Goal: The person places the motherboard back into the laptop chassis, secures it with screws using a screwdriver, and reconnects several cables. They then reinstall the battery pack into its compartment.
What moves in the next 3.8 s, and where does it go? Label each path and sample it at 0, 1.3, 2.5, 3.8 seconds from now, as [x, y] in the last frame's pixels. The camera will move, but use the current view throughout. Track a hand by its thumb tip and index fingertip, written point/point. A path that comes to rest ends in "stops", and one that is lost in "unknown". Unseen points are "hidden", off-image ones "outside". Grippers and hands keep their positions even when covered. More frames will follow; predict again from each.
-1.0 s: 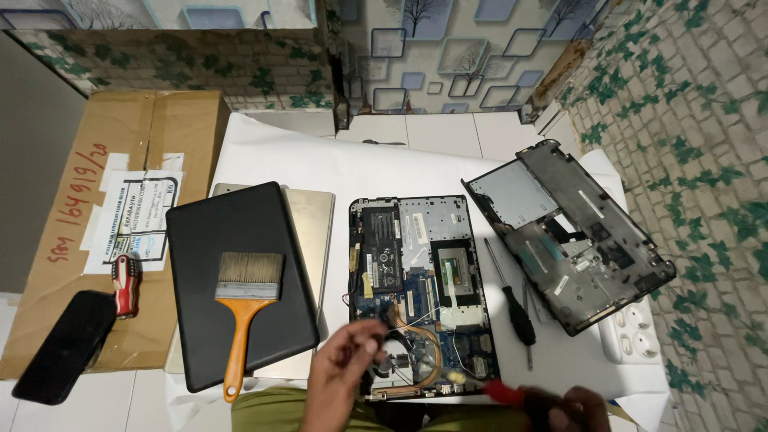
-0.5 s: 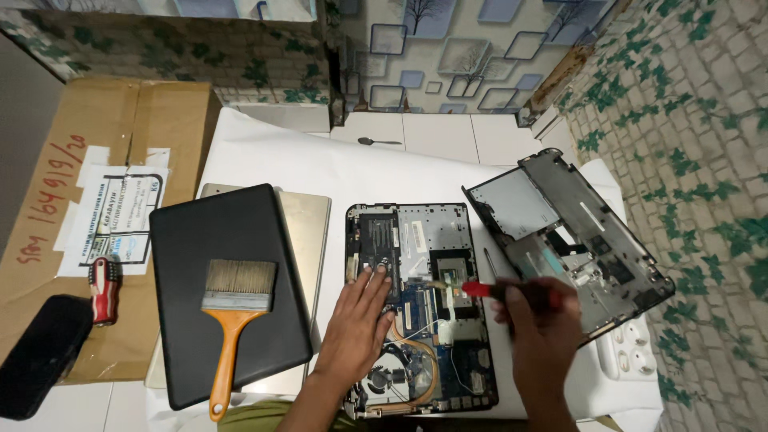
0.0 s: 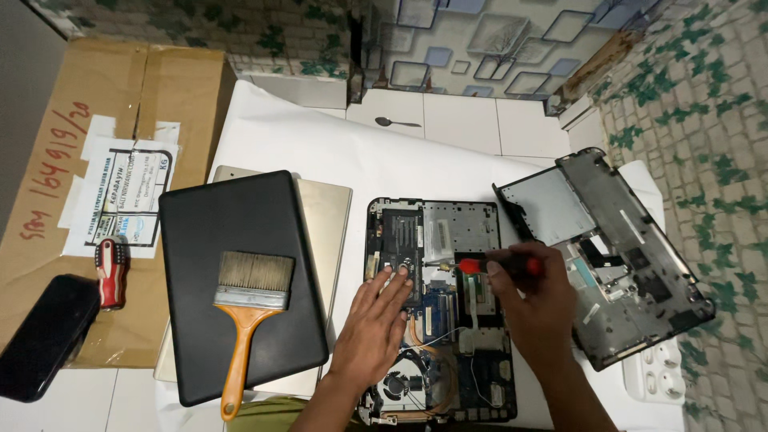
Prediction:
red and black screwdriver: [494, 264] [462, 260] [451, 245] [451, 251]
right hand: [494, 269]/[513, 250] [456, 273]/[465, 250] [464, 248]/[445, 208] [449, 246]/[445, 249]

